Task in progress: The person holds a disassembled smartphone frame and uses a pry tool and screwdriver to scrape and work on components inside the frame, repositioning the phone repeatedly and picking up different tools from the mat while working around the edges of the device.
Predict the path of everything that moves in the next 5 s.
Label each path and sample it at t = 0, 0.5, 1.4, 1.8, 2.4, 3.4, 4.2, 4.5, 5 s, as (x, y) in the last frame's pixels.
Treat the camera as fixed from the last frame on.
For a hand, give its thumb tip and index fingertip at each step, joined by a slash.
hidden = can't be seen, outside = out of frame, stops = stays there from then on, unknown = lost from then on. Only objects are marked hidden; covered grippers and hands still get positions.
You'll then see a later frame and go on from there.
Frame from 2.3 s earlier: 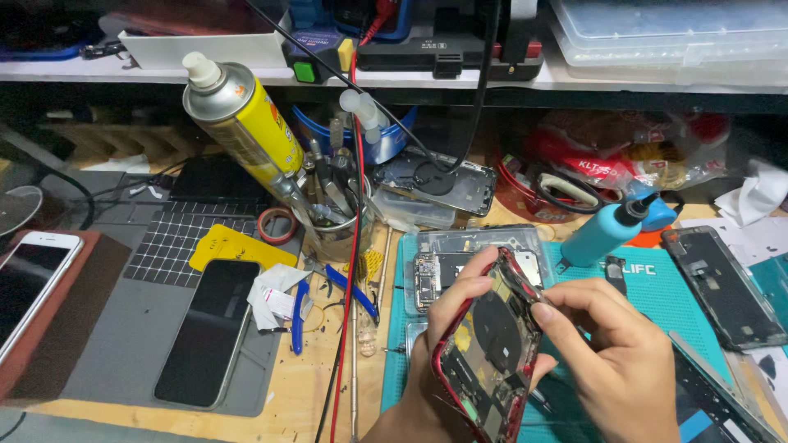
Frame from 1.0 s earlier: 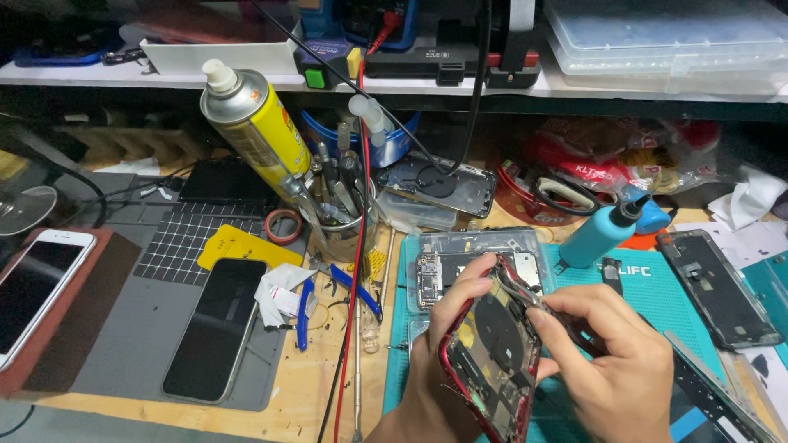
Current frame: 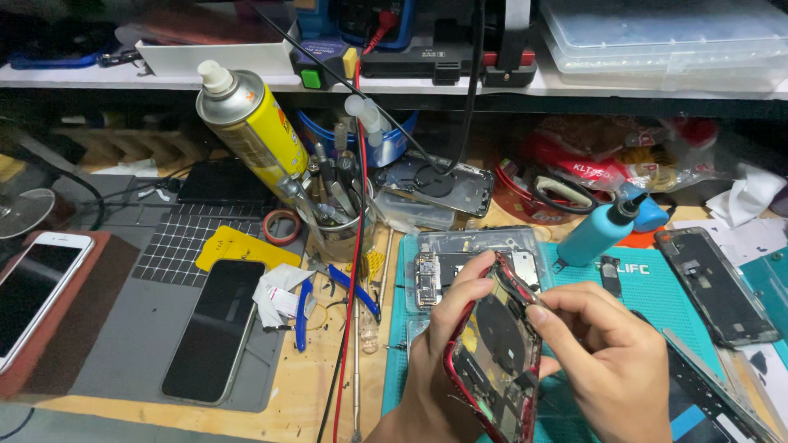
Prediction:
red smartphone frame: (495, 348) (494, 348) (427, 294) (427, 306) (430, 321) (438, 324) (430, 312) (431, 315) (416, 289)
curved metal tweezers: (539, 303) (539, 301) (568, 310) (564, 311) (546, 303) (547, 297) (532, 296) (533, 296) (537, 311)
left hand: (523, 349)/(477, 282) (528, 350)/(478, 280) (472, 339)/(424, 235) (485, 336)/(436, 237) (491, 344)/(458, 260) (492, 339)/(438, 263) (486, 332)/(439, 235) (489, 330)/(446, 231) (455, 339)/(420, 232)
right hand: (539, 317)/(537, 309) (538, 315)/(544, 301) (573, 326)/(569, 292) (566, 324)/(564, 290) (563, 316)/(548, 299) (563, 307)/(552, 296) (535, 312)/(543, 287) (537, 316)/(543, 288) (548, 329)/(550, 301)

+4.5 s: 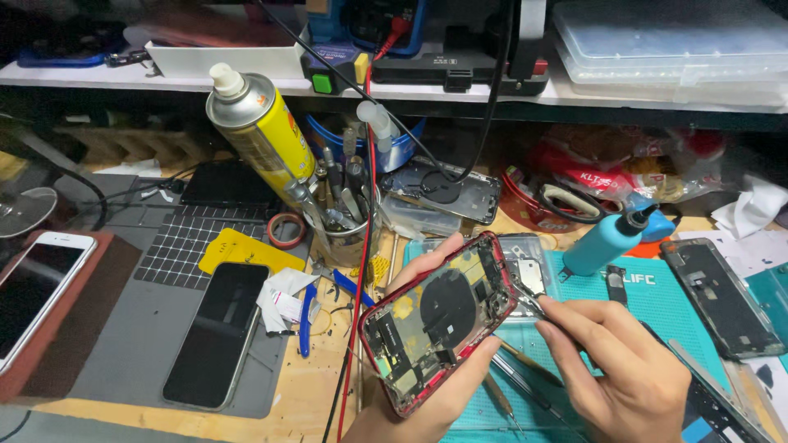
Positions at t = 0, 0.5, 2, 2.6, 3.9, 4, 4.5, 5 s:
red smartphone frame: (438, 322) (424, 296) (420, 313) (445, 310) (536, 248) (533, 246) (521, 243) (522, 245)
curved metal tweezers: (539, 305) (543, 320) (531, 313) (596, 307) (595, 328) (595, 327) (589, 322) (596, 327)
left hand: (497, 339)/(454, 239) (463, 348)/(427, 239) (475, 348)/(432, 250) (506, 355)/(463, 256) (457, 238)/(550, 281) (457, 229)/(553, 279) (449, 218)/(546, 252) (453, 218)/(550, 255)
right hand: (543, 325)/(550, 297) (554, 338)/(557, 311) (547, 332)/(552, 310) (605, 330)/(604, 292) (573, 338)/(569, 312) (574, 334)/(570, 311) (571, 328)/(559, 318) (577, 333)/(566, 321)

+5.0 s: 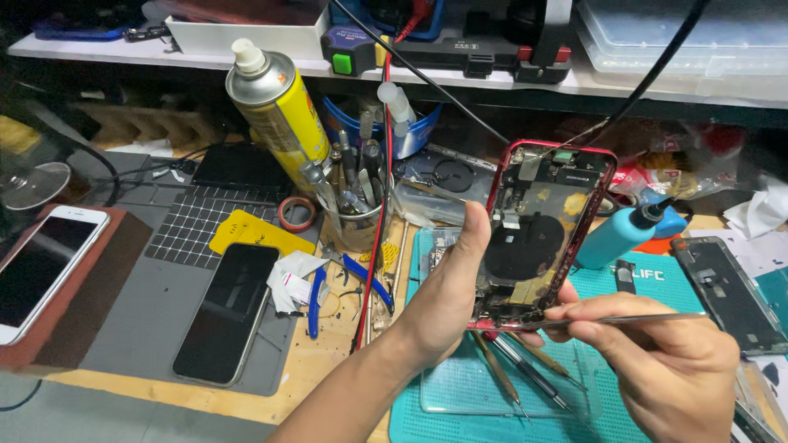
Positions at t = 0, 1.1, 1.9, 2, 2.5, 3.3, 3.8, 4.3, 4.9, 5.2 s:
red smartphone frame: (536, 234) (511, 228) (471, 264) (464, 272) (447, 261) (446, 259) (451, 264) (461, 276) (417, 257) (420, 291)
curved metal tweezers: (603, 320) (617, 321) (629, 303) (612, 288) (573, 310) (558, 312) (557, 307) (552, 304) (582, 302) (565, 332)
left hand: (468, 204)/(562, 246) (445, 198)/(548, 237) (525, 335)/(477, 217) (517, 346)/(485, 217) (495, 323)/(471, 207) (494, 315)/(471, 207) (510, 330)/(473, 211) (517, 345)/(466, 219) (456, 308)/(434, 203) (491, 323)/(427, 227)
right hand: (584, 326)/(574, 313) (595, 332)/(595, 308) (655, 315)/(620, 293) (615, 321)/(604, 297) (573, 331)/(576, 290) (560, 335)/(565, 297) (559, 321)/(572, 294) (562, 311)/(572, 296) (582, 311)/(597, 289) (554, 337)/(563, 317)

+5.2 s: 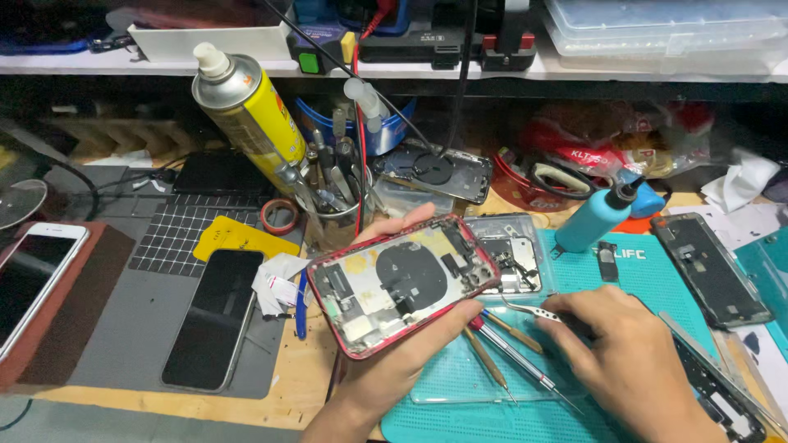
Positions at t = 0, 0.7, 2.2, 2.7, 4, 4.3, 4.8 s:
red smartphone frame: (403, 284) (493, 265) (432, 293) (491, 348) stops
curved metal tweezers: (550, 316) (572, 339) stops
brown-handled screwdriver: (488, 362) (488, 362) (542, 312) (575, 286) (547, 304) (546, 303) (528, 297)
left hand: (473, 312)/(406, 221) (512, 318)/(461, 217) (370, 222)/(426, 195) (456, 247)/(543, 295) (459, 255)/(541, 321) (458, 255)/(540, 320) (456, 254)/(534, 318)
right hand: (542, 322)/(550, 301) (543, 249)/(518, 268) (543, 308)/(545, 290) (601, 303)/(596, 281) (540, 298)/(548, 284) (540, 299)/(547, 283) (527, 302)/(539, 278)

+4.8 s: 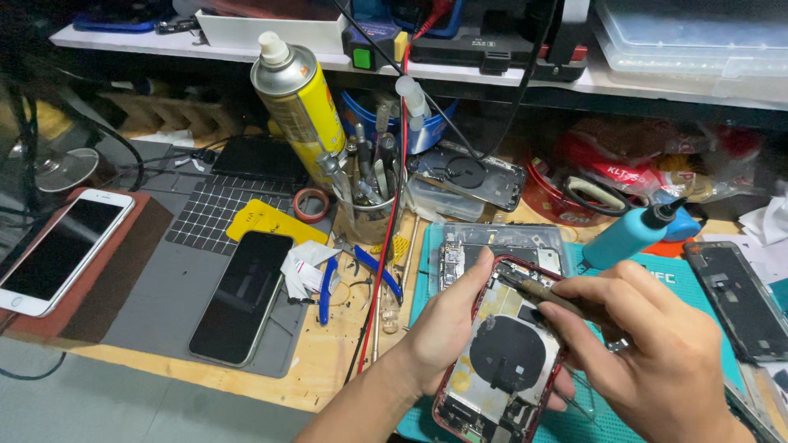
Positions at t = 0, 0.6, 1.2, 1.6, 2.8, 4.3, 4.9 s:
red smartphone frame: (505, 356) (506, 359) (502, 356) (505, 354) (511, 350) (508, 346) (419, 275)
brown-handled screwdriver: (560, 303) (563, 301) (556, 302) (572, 304) (578, 298) (578, 300) (602, 312)
left hand: (480, 259)/(555, 330) (479, 259)/(556, 336) (475, 260)/(552, 329) (481, 254)/(556, 328) (481, 254)/(565, 316) (478, 249)/(563, 303) (365, 219)/(442, 229)
right hand: (550, 313)/(564, 290) (547, 308)/(562, 287) (551, 313)/(553, 282) (556, 309)/(563, 282) (559, 303)/(571, 269) (566, 297)/(575, 258) (603, 316)/(597, 285)

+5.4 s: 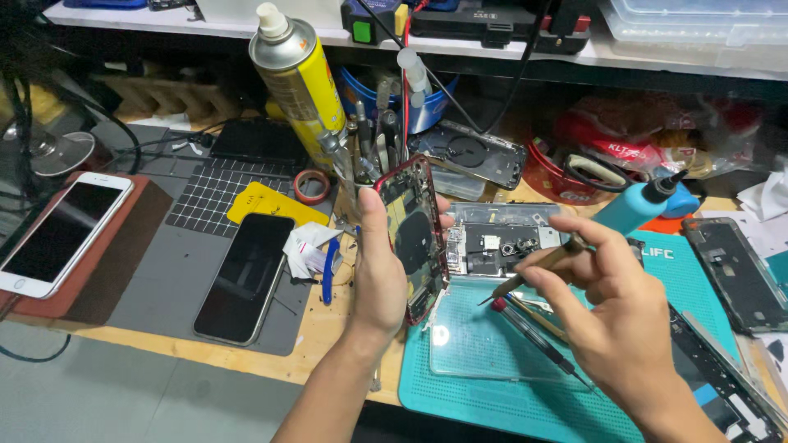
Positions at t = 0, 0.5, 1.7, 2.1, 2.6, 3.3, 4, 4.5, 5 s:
red smartphone frame: (411, 241) (391, 240) (405, 258) (424, 263) (446, 262) (478, 293) (497, 299) (500, 303) (494, 304)
curved metal tweezers: (544, 306) (544, 306) (544, 306) hidden hidden (584, 291) (542, 278) stops
brown-handled screwdriver: (537, 268) (519, 266) (476, 311) (507, 349) (507, 349) (507, 349) hidden hidden hidden
left hand: (361, 193)/(437, 203) (341, 191)/(415, 193) (347, 204)/(431, 210) (368, 196)/(454, 211) (403, 196)/(480, 210) (442, 219)/(522, 244) (455, 234)/(536, 260) (458, 238)/(532, 256) (456, 238)/(528, 264)
right hand: (536, 276)/(561, 215) (536, 265)/(535, 240) (470, 331)/(492, 317) (534, 324)/(543, 314) (530, 327)/(538, 313) (590, 312)/(599, 294) (561, 296)/(558, 293) stops

